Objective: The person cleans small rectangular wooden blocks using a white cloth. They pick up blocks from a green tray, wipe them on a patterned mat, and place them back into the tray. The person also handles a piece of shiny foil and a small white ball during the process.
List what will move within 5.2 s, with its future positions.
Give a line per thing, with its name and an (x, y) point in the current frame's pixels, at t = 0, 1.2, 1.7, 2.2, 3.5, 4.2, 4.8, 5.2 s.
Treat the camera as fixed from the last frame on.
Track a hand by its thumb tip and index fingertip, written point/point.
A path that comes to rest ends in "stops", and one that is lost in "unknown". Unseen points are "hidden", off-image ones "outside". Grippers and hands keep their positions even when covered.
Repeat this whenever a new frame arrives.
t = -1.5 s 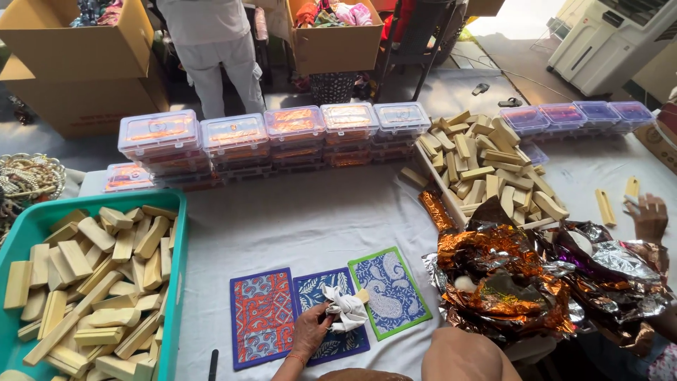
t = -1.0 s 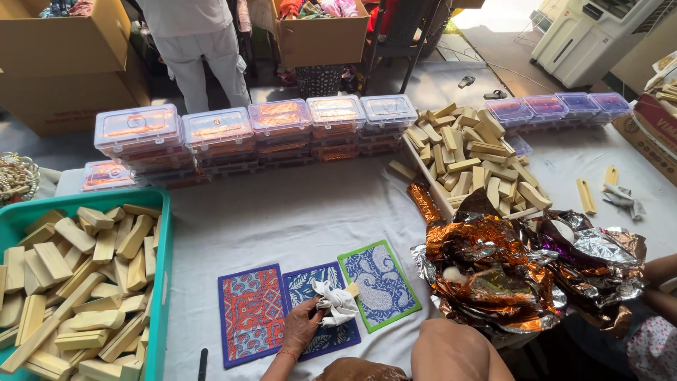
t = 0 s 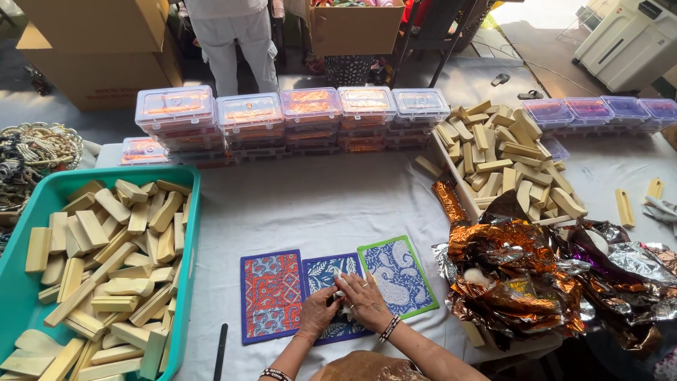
white cloth: (343, 297) (354, 285) (352, 284) (387, 270) (378, 289) (380, 283) stops
rectangular wooden block: (347, 297) (358, 295) (356, 291) (355, 287) (315, 283) stops
left hand: (342, 298)/(339, 288) (361, 282)/(372, 288) (351, 283)/(360, 287) (344, 286)/(353, 291) (164, 298)/(142, 289) (321, 290)/(307, 274) (165, 314)/(131, 304) (165, 299)/(133, 293)
right hand: (343, 301)/(337, 278) (362, 280)/(361, 275) (362, 271)/(361, 268) (381, 261)/(385, 263) (373, 294)/(377, 275) stops

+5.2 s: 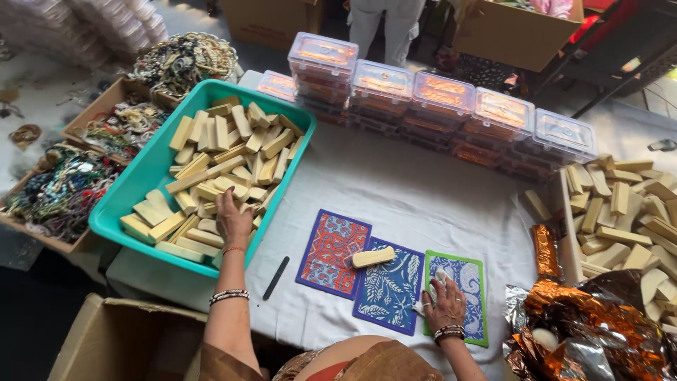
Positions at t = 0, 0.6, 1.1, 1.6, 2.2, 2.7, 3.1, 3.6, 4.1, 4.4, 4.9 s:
white cloth: (434, 289) (433, 288) (436, 298) (445, 279) (424, 279) (398, 276) (437, 285) (399, 290) (435, 271) (409, 281) (430, 274)
rectangular wooden block: hidden hidden (217, 183) (327, 219) (402, 284) (392, 288) (408, 289) (393, 290) (408, 288) (399, 287) (406, 280)
left hand: (251, 208)/(232, 192) (242, 202)/(243, 182) (229, 191)/(225, 184) (306, 222)/(313, 216) (392, 287)/(393, 278) (392, 298)/(393, 283) (398, 298)/(394, 284) (392, 296)/(391, 281) (397, 284)/(394, 283) (395, 285)/(393, 282) (399, 284)/(395, 276)
right hand: (424, 292)/(433, 279) (424, 292)/(434, 278) (421, 308)/(433, 286) (441, 288)/(440, 274) (418, 288)/(422, 272) (397, 286)/(399, 269) (432, 293)/(435, 278) (398, 305)/(397, 280) (431, 280)/(436, 266) (408, 289)/(409, 271) (428, 278)/(433, 272)

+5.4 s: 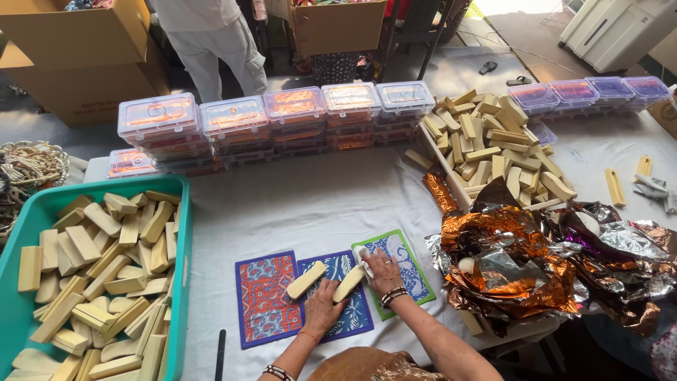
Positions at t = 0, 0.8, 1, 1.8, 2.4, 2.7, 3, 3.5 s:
white cloth: (364, 261) (381, 257) (350, 274) (403, 259) (358, 267) (400, 244) (401, 252) (401, 252)
rectangular wooden block: (348, 283) (350, 281) (344, 286) (359, 286) (356, 286) (360, 285) (377, 275) (364, 285)
left hand: (349, 300)/(339, 284) (346, 297)/(337, 283) (345, 297)/(338, 283) (359, 301)/(350, 284) (357, 299)/(352, 284) (364, 299)/(353, 280) (379, 268)/(376, 264) (362, 262)/(361, 258)
right hand: (363, 271)/(361, 257) (385, 267)/(379, 252) (363, 279)/(356, 264) (369, 276)/(371, 258) (369, 280)/(358, 269) (396, 263)/(393, 246) (381, 268)/(373, 245) (364, 240)/(345, 243)

